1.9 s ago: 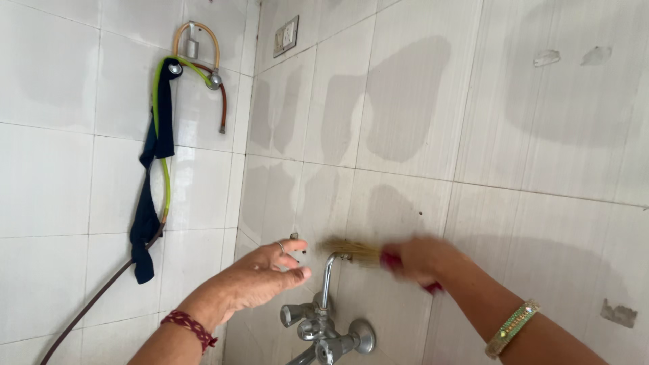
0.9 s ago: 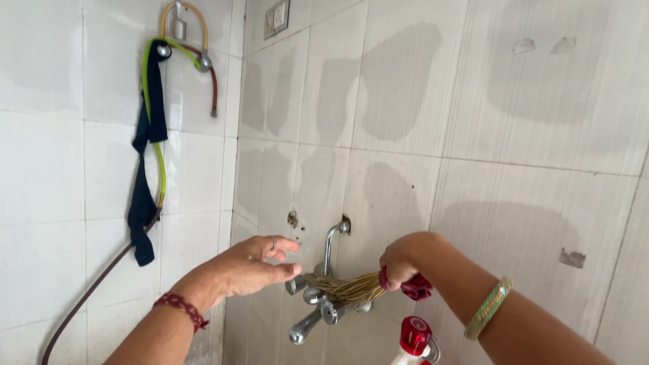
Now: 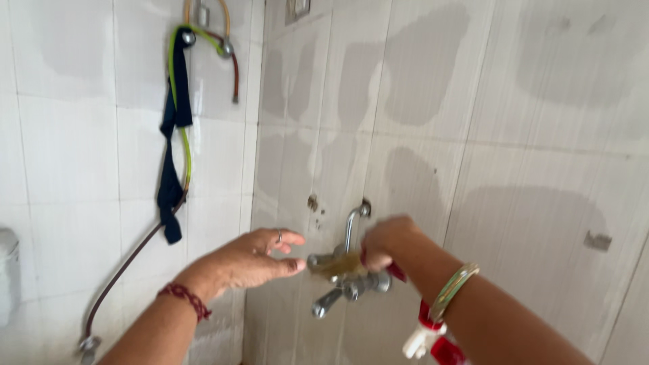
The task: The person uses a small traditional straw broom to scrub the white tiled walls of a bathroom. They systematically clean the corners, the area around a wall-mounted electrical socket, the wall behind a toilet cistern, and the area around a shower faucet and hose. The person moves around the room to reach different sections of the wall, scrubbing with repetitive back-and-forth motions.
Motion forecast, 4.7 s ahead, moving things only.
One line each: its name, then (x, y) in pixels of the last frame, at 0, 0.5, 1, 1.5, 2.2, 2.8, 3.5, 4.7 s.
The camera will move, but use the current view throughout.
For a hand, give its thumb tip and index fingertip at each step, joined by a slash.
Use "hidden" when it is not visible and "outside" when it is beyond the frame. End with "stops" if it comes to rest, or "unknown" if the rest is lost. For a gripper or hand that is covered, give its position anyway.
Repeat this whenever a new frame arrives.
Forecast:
small straw broom with red cloth wrap: (355, 262) (338, 294) (358, 281) (404, 258) (409, 321) (408, 320) (448, 268) (496, 197)
left hand: (307, 262)/(300, 243) (308, 279)/(300, 259) (314, 284)/(309, 265) (314, 291)/(309, 272) (322, 298)/(317, 278) (323, 305)/(324, 283) (332, 311)/(333, 290) (336, 193)/(339, 162)
right hand: (374, 261)/(372, 256) (359, 296)/(348, 282) (373, 289)/(362, 276) (424, 249)/(430, 246) (417, 312)/(420, 298) (419, 307)/(427, 295) (469, 271)/(470, 265) (529, 181)/(515, 171)

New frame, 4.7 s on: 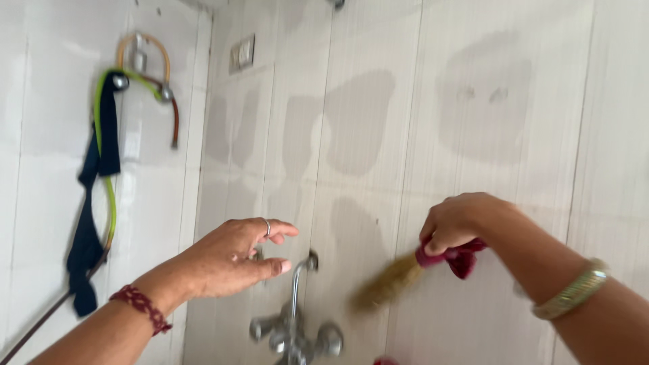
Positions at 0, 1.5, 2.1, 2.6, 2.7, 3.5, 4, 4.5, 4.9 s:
small straw broom with red cloth wrap: (414, 263) outside outside outside outside outside outside outside outside
left hand: (288, 269)/(291, 238) outside outside outside outside outside outside outside outside
right hand: (434, 251)/(426, 241) outside outside outside outside outside outside outside outside

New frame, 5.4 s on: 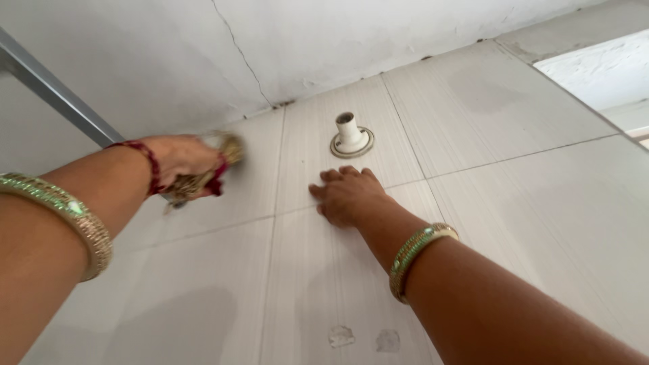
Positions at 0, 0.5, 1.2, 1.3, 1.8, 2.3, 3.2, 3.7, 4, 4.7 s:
small straw broom with red cloth wrap: (217, 162) (268, 124) (394, 115) (399, 109) (398, 105) (328, 129) (159, 199) (302, 211) (304, 199) (206, 311)
left hand: (221, 175)/(215, 190) (263, 134)/(265, 137) (381, 138)/(380, 112) (388, 132)/(388, 103) (378, 121)/(378, 124) (314, 145)/(300, 145) (114, 228)/(129, 186) (303, 225)/(288, 220) (295, 224)/(279, 188) (197, 345)/(211, 311)
right hand: (320, 208)/(311, 187) (361, 177)/(361, 167) (435, 155)/(436, 153) (427, 159)/(435, 144) (436, 165)/(438, 152) (437, 176)/(432, 175) (419, 206)/(413, 207) (393, 215)/(389, 183) (388, 221)/(387, 196) (352, 275)/(346, 234)

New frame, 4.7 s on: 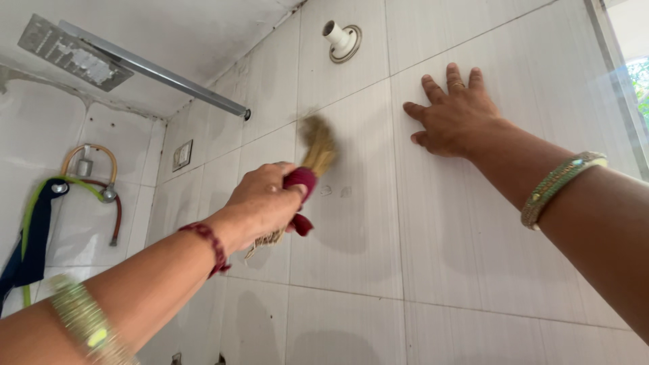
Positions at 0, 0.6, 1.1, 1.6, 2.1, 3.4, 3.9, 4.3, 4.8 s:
small straw broom with red cloth wrap: (303, 177) (234, 178) (358, 201) (389, 346) outside (260, 360) outside outside (150, 261)
left hand: (302, 194)/(308, 178) (243, 208)/(224, 174) (240, 358)/(253, 302) outside/(251, 355) outside outside outside outside (8, 328)/(63, 267)
right hand: (412, 137)/(407, 103) (238, 185)/(252, 199) (372, 226)/(377, 199) (415, 337)/(399, 317) (411, 349)/(403, 339) (270, 355)/(281, 347) outside outside (180, 269)/(190, 242)

